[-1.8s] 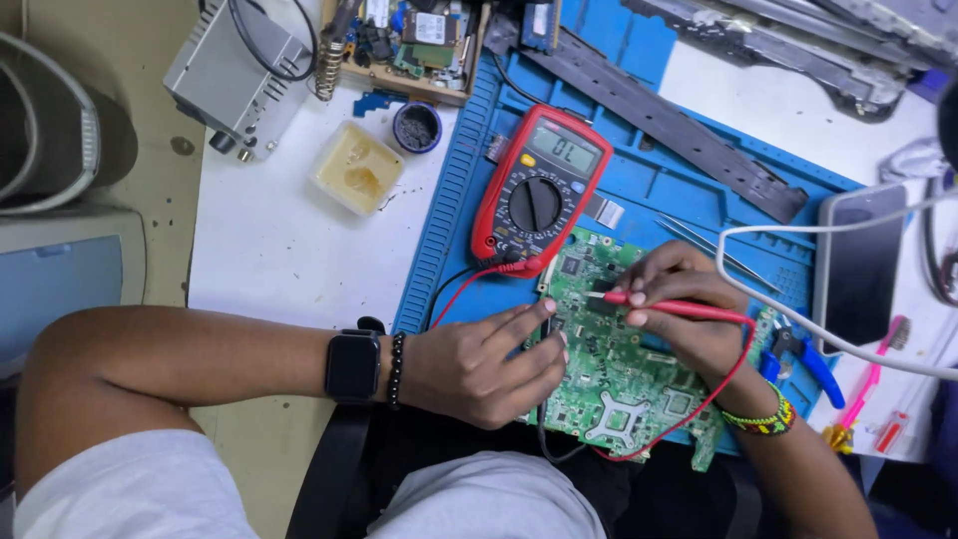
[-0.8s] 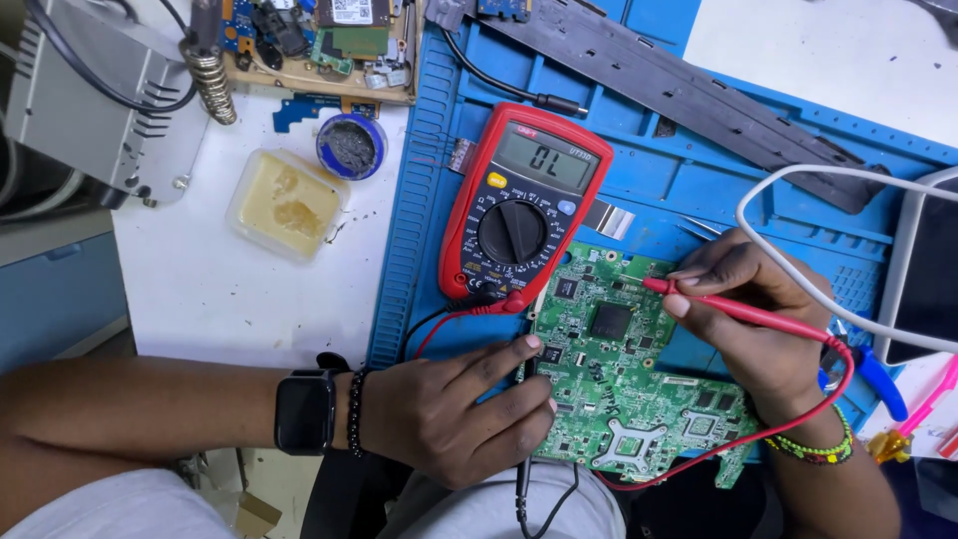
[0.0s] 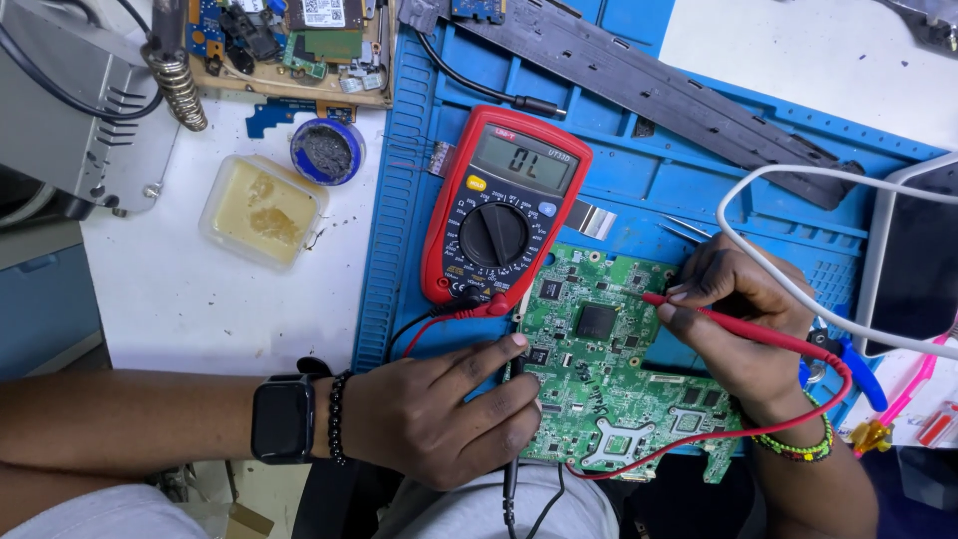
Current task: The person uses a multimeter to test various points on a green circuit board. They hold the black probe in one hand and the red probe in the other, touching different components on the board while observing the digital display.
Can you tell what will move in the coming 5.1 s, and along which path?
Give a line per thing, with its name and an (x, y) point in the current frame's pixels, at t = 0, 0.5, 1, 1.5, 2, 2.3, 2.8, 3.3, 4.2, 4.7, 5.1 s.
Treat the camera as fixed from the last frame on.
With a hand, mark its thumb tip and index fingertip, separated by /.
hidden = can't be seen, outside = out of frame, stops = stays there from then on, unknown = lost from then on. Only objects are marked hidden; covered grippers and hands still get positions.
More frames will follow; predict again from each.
red multimeter probe: (721, 320) (718, 321) (716, 322) (714, 326) (710, 328) (706, 330) (704, 332) (706, 333) stops
black multimeter probe: (513, 404) (513, 403) (513, 403) (516, 404) (515, 403) (514, 403) (512, 406) (508, 461) (502, 473) (507, 468) (507, 467)
left hand: (537, 430)/(528, 411) (539, 428)/(528, 412) (539, 430)/(527, 415) (540, 431)/(528, 414) (542, 430)/(526, 414) (539, 432)/(526, 416) (537, 445)/(525, 425) (532, 476)/(528, 457) (519, 496)/(513, 478) (524, 485)/(522, 466) (525, 486)/(522, 466)

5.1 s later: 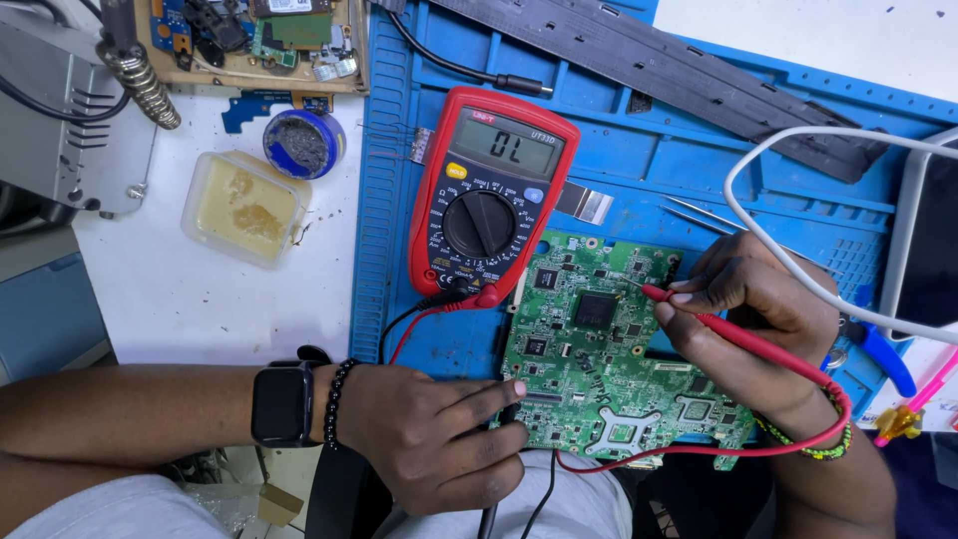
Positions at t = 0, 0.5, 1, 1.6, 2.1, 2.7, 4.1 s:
red multimeter probe: (717, 325) (713, 327) (689, 329) stops
right hand: (658, 294)/(692, 315) (652, 301)/(684, 316) (633, 309)/(669, 326) (634, 308)/(671, 329) (633, 306)/(672, 328) (634, 308)/(669, 327) (634, 316)/(673, 331)

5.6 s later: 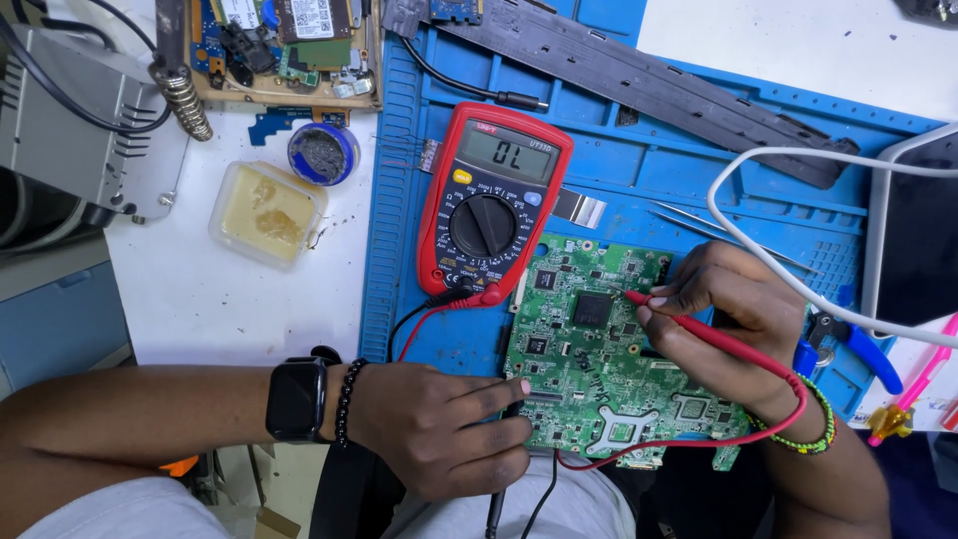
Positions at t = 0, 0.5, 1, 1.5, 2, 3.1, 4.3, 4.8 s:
red multimeter probe: (693, 325) (692, 324) (694, 329) (701, 319) (700, 318) (701, 320) (700, 334) (648, 328)
black multimeter probe: (506, 449) (503, 462) (502, 467) (502, 462) (504, 483) (504, 476) (520, 440) (522, 412)
left hand: (520, 465)/(514, 453) (518, 470)/(514, 452) (519, 477)/(511, 459) (521, 477)/(512, 456) (510, 501)/(515, 487) (512, 496)/(520, 480) (538, 460)/(548, 443) (535, 426)/(553, 411)
right hand: (639, 302)/(675, 323) (636, 298)/(668, 321) (637, 301)/(670, 327) (644, 286)/(672, 308) (645, 284)/(668, 297) (641, 286)/(672, 303) (658, 304)/(673, 314) (643, 323)/(636, 315)

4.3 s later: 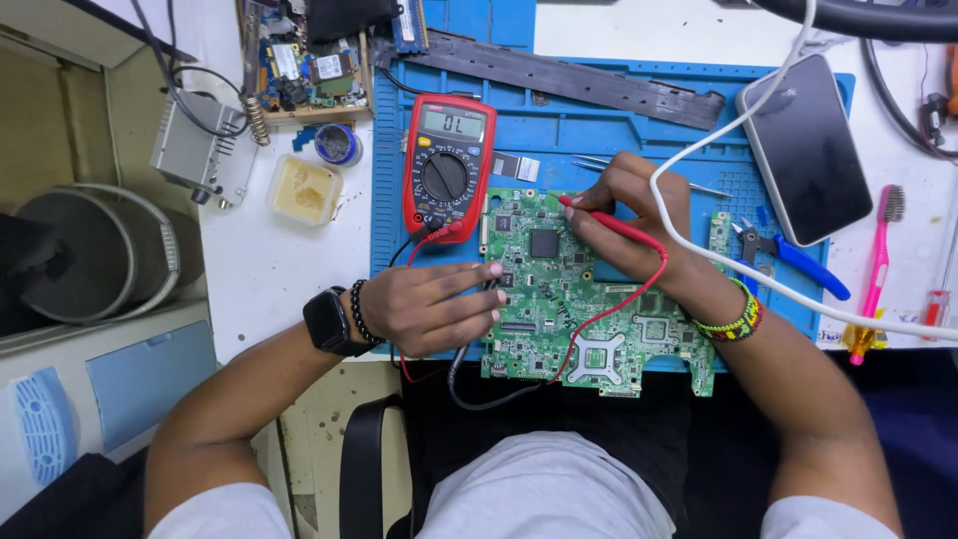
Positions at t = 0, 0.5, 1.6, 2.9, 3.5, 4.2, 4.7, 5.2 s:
red multimeter probe: (605, 220) (570, 228) outside (661, 329) (658, 268) (668, 264) (689, 315) outside
black multimeter probe: (476, 311) (475, 289) outside (523, 359) (470, 265) (477, 307) (444, 301) (439, 281)
left hand: (491, 326)/(499, 314) (488, 302)/(500, 289) outside (534, 364)/(537, 327) (488, 268)/(489, 241) (504, 293)/(497, 278) (484, 298)/(495, 294) (471, 294)/(488, 291)
right hand: (569, 202)/(581, 209) (563, 221)/(559, 219) outside (642, 343)/(616, 310) (634, 275)/(625, 248) (674, 263)/(645, 257) (672, 328)/(691, 294) outside

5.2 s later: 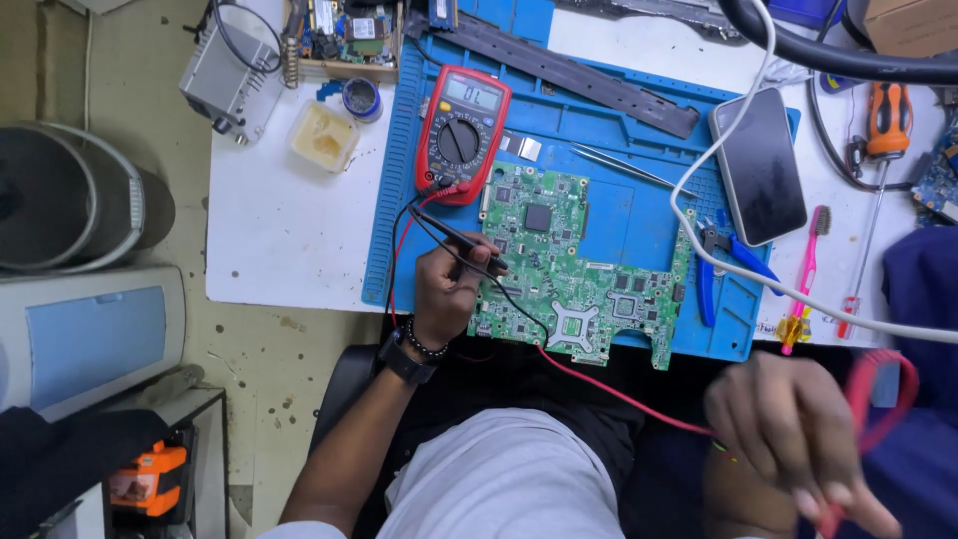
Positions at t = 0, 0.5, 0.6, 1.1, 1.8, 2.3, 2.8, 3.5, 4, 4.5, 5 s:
red multimeter probe: (838, 502) (647, 266) (638, 258) (602, 268) (621, 276) (615, 283) stops
left hand: (485, 248)/(495, 252) (479, 235)/(494, 240) (478, 233)/(492, 240) (484, 228)/(497, 241) (491, 232)/(502, 247) (494, 239)/(504, 248) (491, 239)/(504, 246) (467, 239)/(478, 248) (462, 247)/(478, 257) stops
right hand: (864, 510)/(838, 490) (611, 277)/(633, 274) (597, 260)/(620, 262) (562, 274)/(581, 254) (586, 271)/(601, 268) (572, 276)/(587, 275) stops

